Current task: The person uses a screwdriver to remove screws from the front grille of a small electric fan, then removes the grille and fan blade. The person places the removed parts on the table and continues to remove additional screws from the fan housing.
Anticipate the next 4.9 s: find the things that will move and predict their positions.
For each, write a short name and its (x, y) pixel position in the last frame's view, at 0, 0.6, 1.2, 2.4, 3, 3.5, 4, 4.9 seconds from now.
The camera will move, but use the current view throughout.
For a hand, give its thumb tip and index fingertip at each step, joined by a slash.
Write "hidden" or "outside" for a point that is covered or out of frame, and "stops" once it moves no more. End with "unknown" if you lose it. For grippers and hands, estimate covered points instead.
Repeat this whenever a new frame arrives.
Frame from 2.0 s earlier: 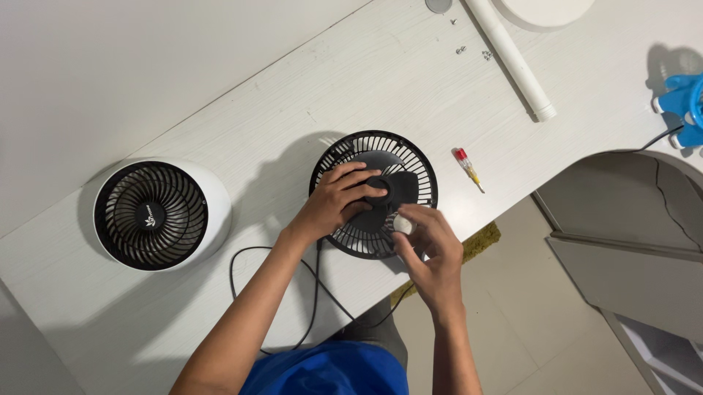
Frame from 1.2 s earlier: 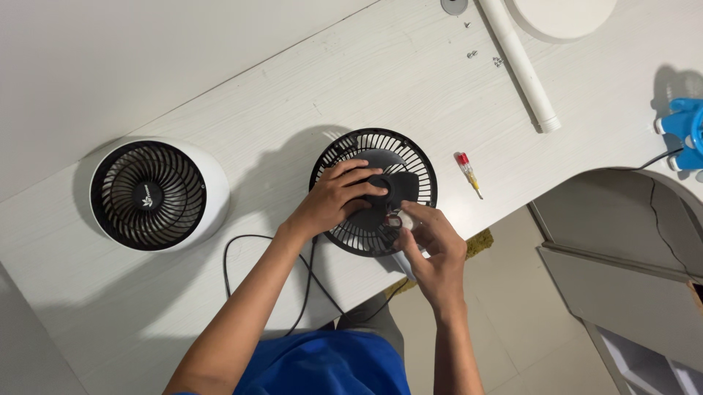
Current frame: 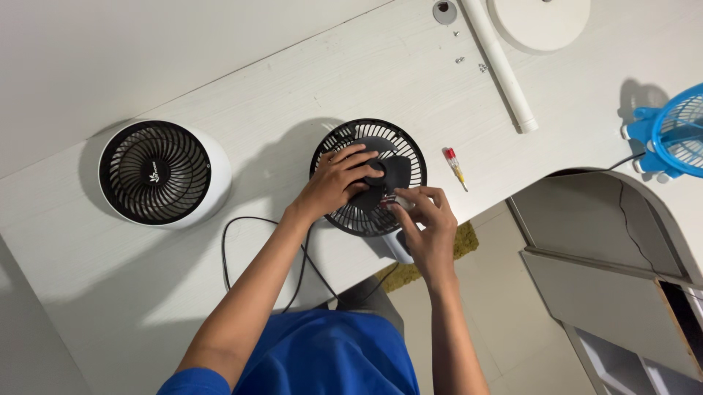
screwdriver with red and white handle: (397, 202) (402, 201) (404, 214) (436, 263) (423, 173) (423, 177) (419, 208) (421, 209)
left hand: (367, 188)/(378, 177) (367, 190)/(381, 178) (363, 187)/(380, 169) (418, 241)/(432, 228) (380, 219)/(365, 183) (381, 224)/(370, 190) (381, 240)/(374, 199) (347, 229)/(363, 189)
right hand: (394, 207)/(399, 189) (398, 208)/(396, 188) (401, 221)/(416, 205) (429, 267)/(433, 277) (408, 174)/(415, 171) (418, 178)/(417, 186) (409, 206)/(411, 212) (409, 204)/(410, 205)

